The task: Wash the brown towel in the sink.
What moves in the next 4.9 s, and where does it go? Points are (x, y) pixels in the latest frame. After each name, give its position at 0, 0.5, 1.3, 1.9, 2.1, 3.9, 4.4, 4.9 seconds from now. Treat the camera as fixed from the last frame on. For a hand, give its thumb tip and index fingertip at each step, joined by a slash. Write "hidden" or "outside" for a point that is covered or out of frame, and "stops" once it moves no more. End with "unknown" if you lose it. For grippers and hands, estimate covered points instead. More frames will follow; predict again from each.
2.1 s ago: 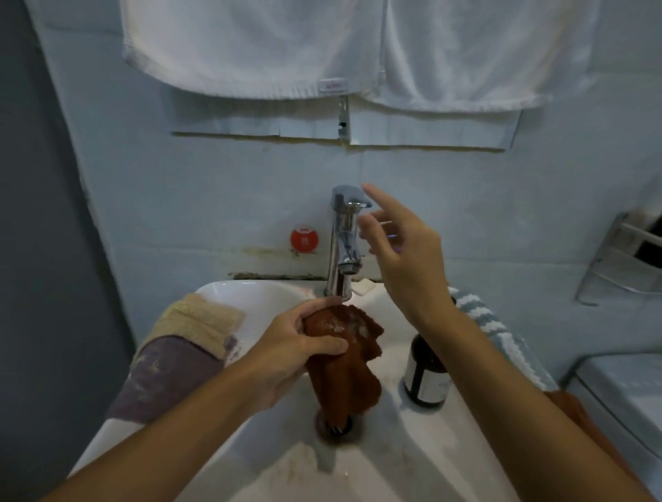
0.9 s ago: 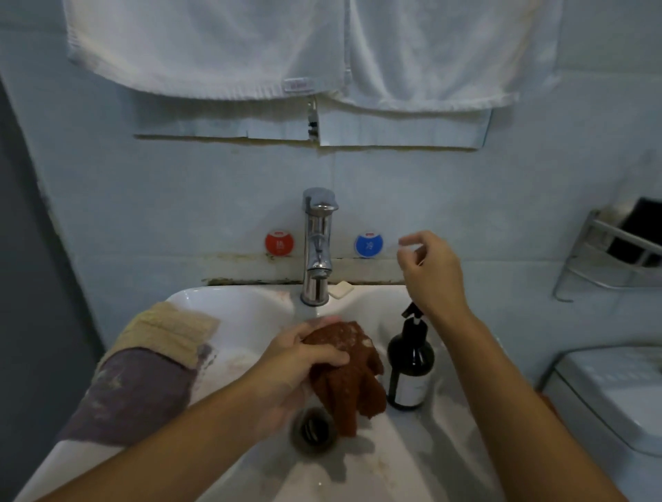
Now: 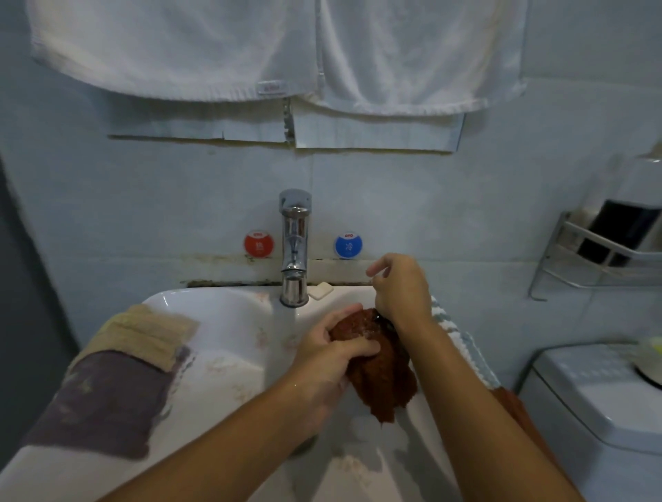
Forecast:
small brown towel: (380, 364) (310, 372) (251, 377) (262, 350) (273, 340) (288, 404) hidden hidden
left hand: (381, 348)/(368, 304) (312, 362)/(303, 287) (220, 379)/(268, 308) (238, 310)/(238, 335) (233, 301)/(261, 309) (266, 316)/(287, 326) (273, 307)/(293, 322) (280, 310)/(298, 330)
right hand: (383, 279)/(371, 274) (351, 247)/(356, 270) (278, 331)/(270, 336) (314, 295)/(289, 309) (296, 286)/(264, 307) (275, 319)/(264, 334) (273, 317)/(264, 332) (282, 310)/(273, 322)

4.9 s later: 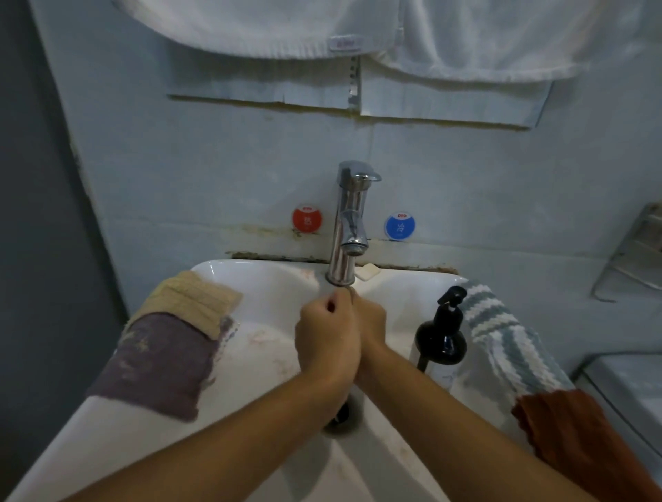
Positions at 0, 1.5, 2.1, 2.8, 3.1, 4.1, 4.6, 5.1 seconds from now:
small brown towel: hidden (318, 350) (335, 320) (318, 387) (333, 395) (319, 390) (311, 405) (326, 395)
left hand: (332, 286)/(351, 308) (302, 239)/(307, 266) (296, 254)/(303, 300) (314, 279)/(328, 297) (332, 277)/(345, 300) (325, 283)/(335, 299) (317, 294)/(327, 306) (318, 281)/(335, 298)
right hand: (332, 287)/(323, 298) (318, 276)/(301, 293) (371, 260)/(353, 266) (324, 290)/(309, 301) (335, 285)/(325, 298) (328, 285)/(314, 300) (320, 289)/(305, 303) (328, 286)/(315, 299)

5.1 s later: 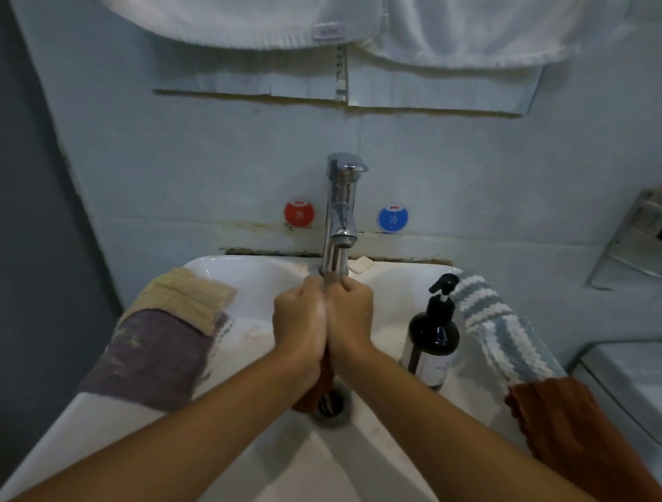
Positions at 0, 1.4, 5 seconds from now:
small brown towel: (319, 387) (286, 314) (323, 337)
left hand: (309, 275)/(327, 291) (307, 243)/(305, 263) unknown
right hand: (320, 279)/(307, 292) (327, 285)/(319, 267) (322, 270)/(306, 287)

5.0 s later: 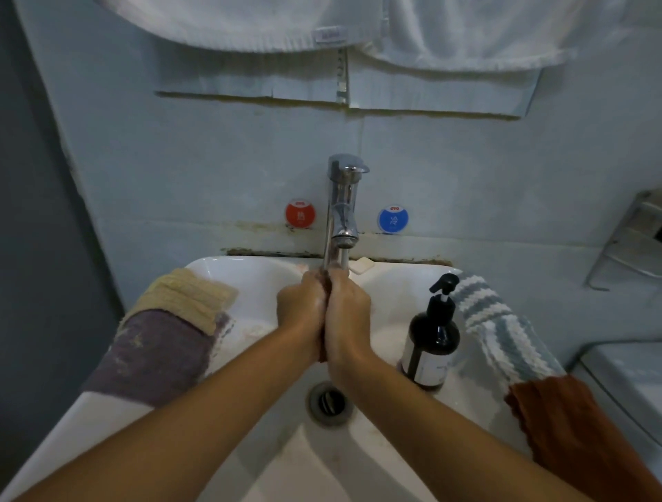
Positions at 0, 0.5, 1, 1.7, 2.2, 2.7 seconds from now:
small brown towel: (324, 336) (330, 346) (336, 356) (325, 349) (327, 323) (329, 298)
right hand: (323, 271)/(307, 287) (306, 268)/(294, 286) (321, 279)/(309, 294) (308, 276)/(293, 288) (320, 281)/(306, 291) (364, 264)/(345, 275)

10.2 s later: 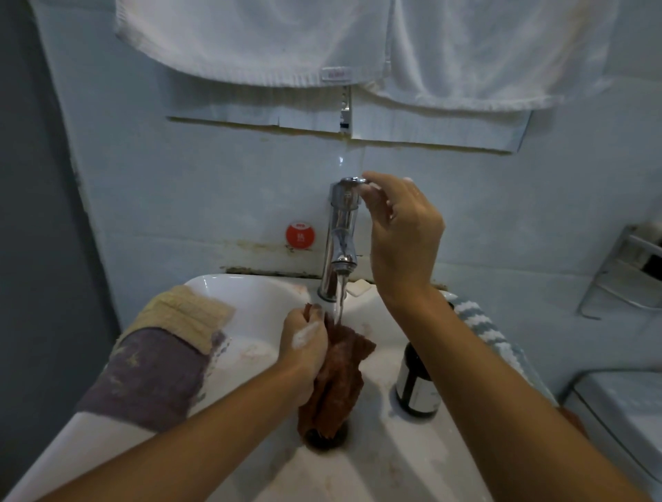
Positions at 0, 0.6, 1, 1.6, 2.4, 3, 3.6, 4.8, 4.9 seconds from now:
small brown towel: (335, 381) (333, 395) (325, 397) (328, 402) (328, 399) (330, 387) (330, 361) (322, 339) (325, 340)
left hand: (312, 302)/(325, 314) (320, 295)/(327, 312) (320, 297)/(335, 319) (326, 296)/(342, 317) (320, 293)/(330, 310) (318, 295)/(330, 311) (295, 286)/(312, 297) (323, 265)/(322, 299) (333, 275)/(331, 302)
right hand: (367, 183)/(372, 172) (335, 295)/(314, 316) (334, 301)/(318, 317) (327, 299)/(315, 318) (333, 292)/(313, 309) (330, 297)/(311, 318) (346, 284)/(316, 318) (322, 293)/(324, 335) (326, 293)/(326, 337)

